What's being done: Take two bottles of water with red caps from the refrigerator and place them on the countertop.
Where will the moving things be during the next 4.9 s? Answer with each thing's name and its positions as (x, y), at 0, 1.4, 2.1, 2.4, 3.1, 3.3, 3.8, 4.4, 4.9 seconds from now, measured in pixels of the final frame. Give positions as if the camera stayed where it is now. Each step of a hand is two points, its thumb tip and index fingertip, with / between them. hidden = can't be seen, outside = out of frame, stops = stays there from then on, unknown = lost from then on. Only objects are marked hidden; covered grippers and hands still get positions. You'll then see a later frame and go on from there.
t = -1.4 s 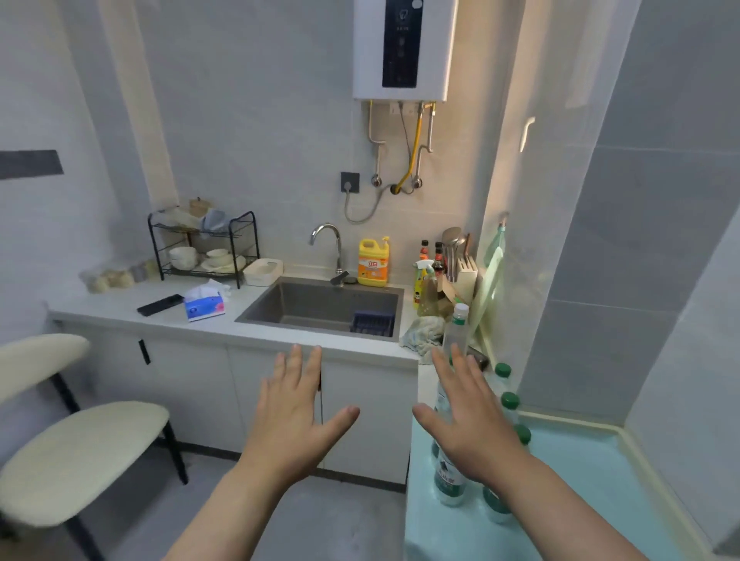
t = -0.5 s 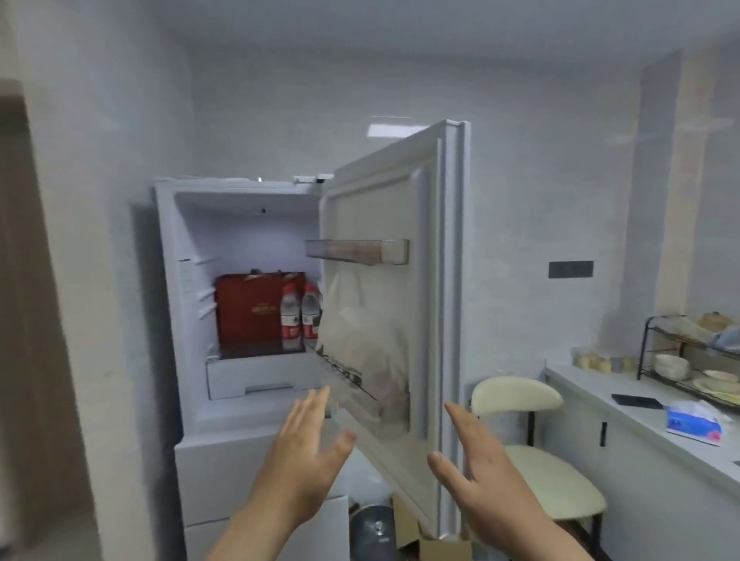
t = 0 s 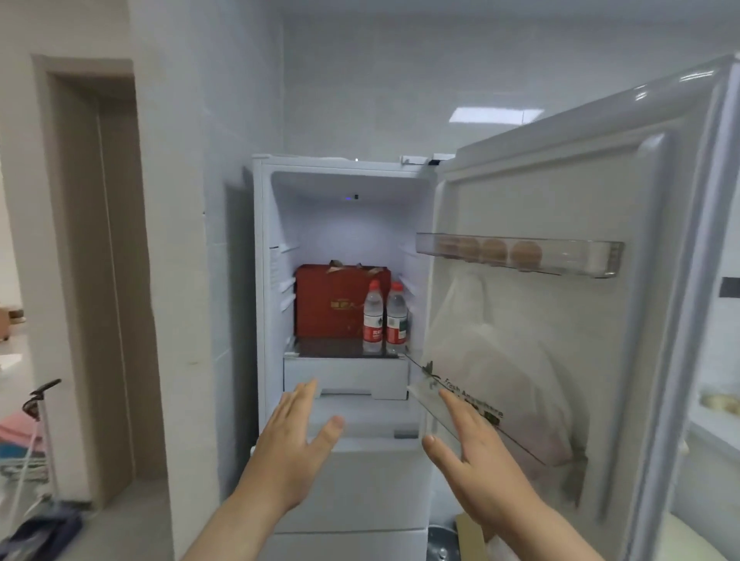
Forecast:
red-capped water bottle: (372, 318) (364, 308) (348, 307) (343, 310) (343, 314) (341, 322) (360, 354) (525, 456) outside
red-capped water bottle: (397, 318) (387, 311) (384, 316) (385, 318) (375, 320) (375, 333) (407, 371) (626, 527) hidden
left hand: (340, 410)/(312, 372) (374, 306)/(367, 291) (358, 306)/(354, 300) (354, 318)/(346, 303) (352, 323)/(347, 307) (351, 333)/(346, 316) (370, 376)/(367, 345) (533, 508)/(545, 459) outside
right hand: (425, 430)/(441, 379) (375, 293)/(394, 290) (375, 303)/(387, 294) (372, 314)/(385, 308) (363, 315)/(376, 310) (362, 330)/(377, 323) (390, 373)/(407, 360) (581, 514)/(632, 499) unknown

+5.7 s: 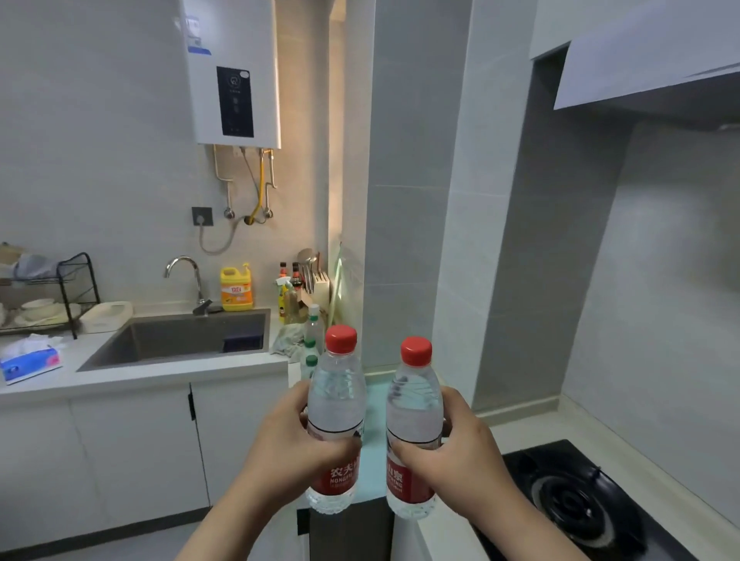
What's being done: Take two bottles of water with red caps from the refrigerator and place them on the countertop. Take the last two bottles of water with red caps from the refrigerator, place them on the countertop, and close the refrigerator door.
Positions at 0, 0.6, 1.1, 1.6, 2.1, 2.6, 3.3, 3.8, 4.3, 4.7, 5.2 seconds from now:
red-capped water bottle: (336, 419) (333, 406) (326, 431) (319, 433) (319, 431) (323, 435) (323, 435) hidden hidden hidden hidden
red-capped water bottle: (414, 428) (376, 402) (368, 422) (362, 425) (362, 423) (363, 429) (363, 429) hidden hidden hidden hidden
left hand: (352, 451)/(346, 398) (345, 406)/(332, 385) (333, 432)/(325, 421) (333, 431)/(324, 412) (334, 427)/(319, 396) (307, 344)/(282, 312) (204, 351)/(162, 309) outside unknown
right hand: (390, 439)/(410, 398) (359, 402)/(375, 388) (357, 420)/(369, 407) (350, 427)/(364, 409) (347, 418)/(362, 395) (336, 345)/(354, 320) (246, 347)/(257, 302) outside unknown

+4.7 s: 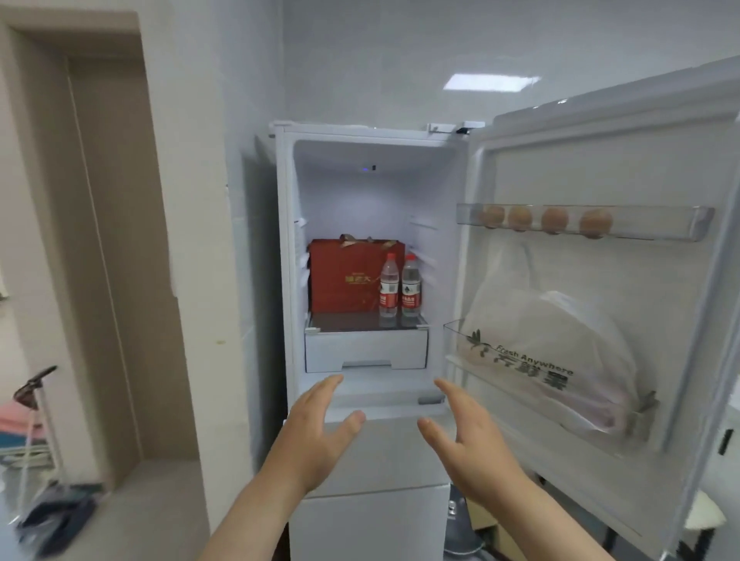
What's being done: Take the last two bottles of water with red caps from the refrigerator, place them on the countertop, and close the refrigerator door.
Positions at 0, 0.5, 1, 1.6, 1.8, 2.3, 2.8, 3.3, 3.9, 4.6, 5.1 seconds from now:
red-capped water bottle: (388, 287) (388, 287) (388, 287) (390, 290) (387, 288) (370, 289) (367, 286) (371, 291) (372, 319) (549, 355) outside
red-capped water bottle: (410, 287) (410, 287) (410, 287) (412, 289) (416, 293) (403, 294) (405, 291) (406, 289) (416, 331) (647, 405) outside
left hand: (358, 407)/(340, 368) (350, 331)/(337, 308) (372, 288)/(360, 275) (395, 283)/(388, 281) (391, 279)/(385, 280) (377, 282)/(369, 276) (374, 284)/(365, 280) (377, 291)/(369, 282) (385, 326)/(374, 307) (559, 378)/(557, 350) outside
right hand: (422, 413)/(435, 370) (386, 329)/(400, 306) (389, 285)/(399, 278) (398, 278)/(410, 274) (400, 284)/(412, 280) (389, 286)/(400, 287) (388, 284)/(400, 282) (390, 283)/(401, 281) (403, 332)/(415, 322) (608, 403)/(634, 392) outside

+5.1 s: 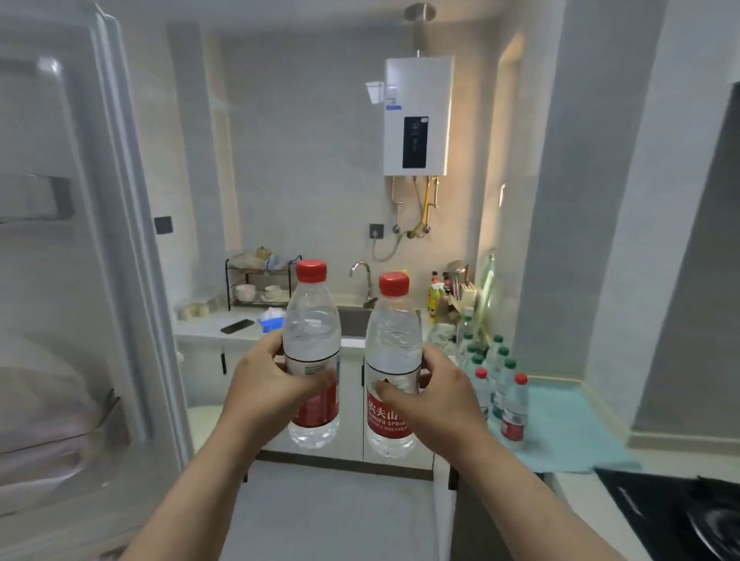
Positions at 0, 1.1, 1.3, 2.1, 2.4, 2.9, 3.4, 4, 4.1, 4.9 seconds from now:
red-capped water bottle: (312, 354) (566, 313) (570, 327) (566, 374) (571, 377) (575, 366) (575, 366) (575, 366) (575, 366) hidden
red-capped water bottle: (392, 364) (619, 321) (615, 330) (601, 373) (603, 378) (603, 371) (603, 371) (603, 371) (603, 371) hidden
left hand: (337, 380)/(320, 338) (576, 328)/(564, 318) (579, 340)/(564, 330) (574, 386)/(563, 380) (579, 391)/(567, 382) (594, 368)/(556, 349) (553, 311)/(528, 293) (450, 274)/(426, 261) (435, 276)/(412, 262) (295, 351)/(230, 337)
right hand: (373, 387)/(391, 351) (607, 340)/(624, 333) (603, 348)/(621, 342) (589, 388)/(602, 384) (589, 394)/(603, 390) (604, 370)/(611, 365) (581, 313)/(591, 303) (484, 274)/(485, 258) (475, 274)/(473, 257) (352, 330)/(344, 301)

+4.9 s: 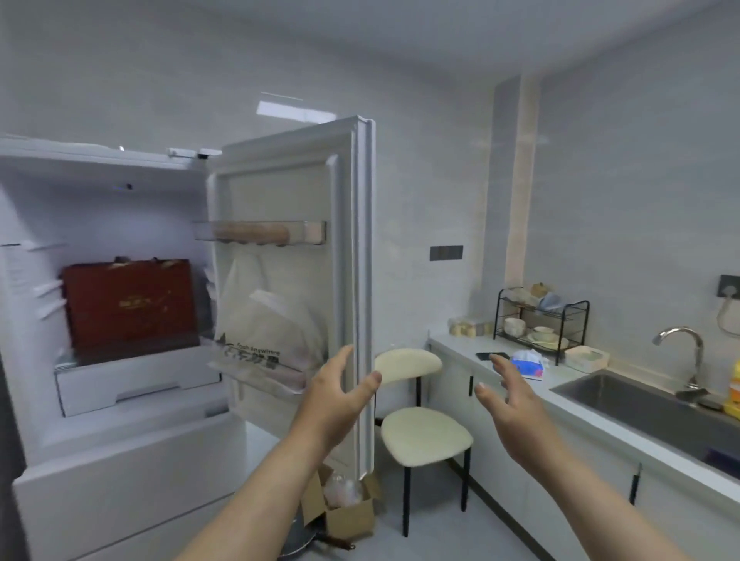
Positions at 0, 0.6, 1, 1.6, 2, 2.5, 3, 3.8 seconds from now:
white refrigerator door: (287, 295) (287, 295) (287, 295) (299, 289) (267, 290) (188, 286) (137, 281) (122, 270)
left hand: (380, 370)/(351, 340) (351, 290)/(329, 267) (360, 251)/(332, 229) (332, 252)/(294, 209) (282, 247)/(240, 202) (190, 250)/(165, 194) (62, 247)/(4, 177) (7, 239)/outside
right hand: (475, 384)/(489, 351) (399, 310)/(409, 287) (384, 256)/(389, 237) (373, 238)/(354, 209) (332, 234)/(316, 205) (204, 232)/(192, 197) (103, 241)/(95, 201) (118, 233)/(115, 207)

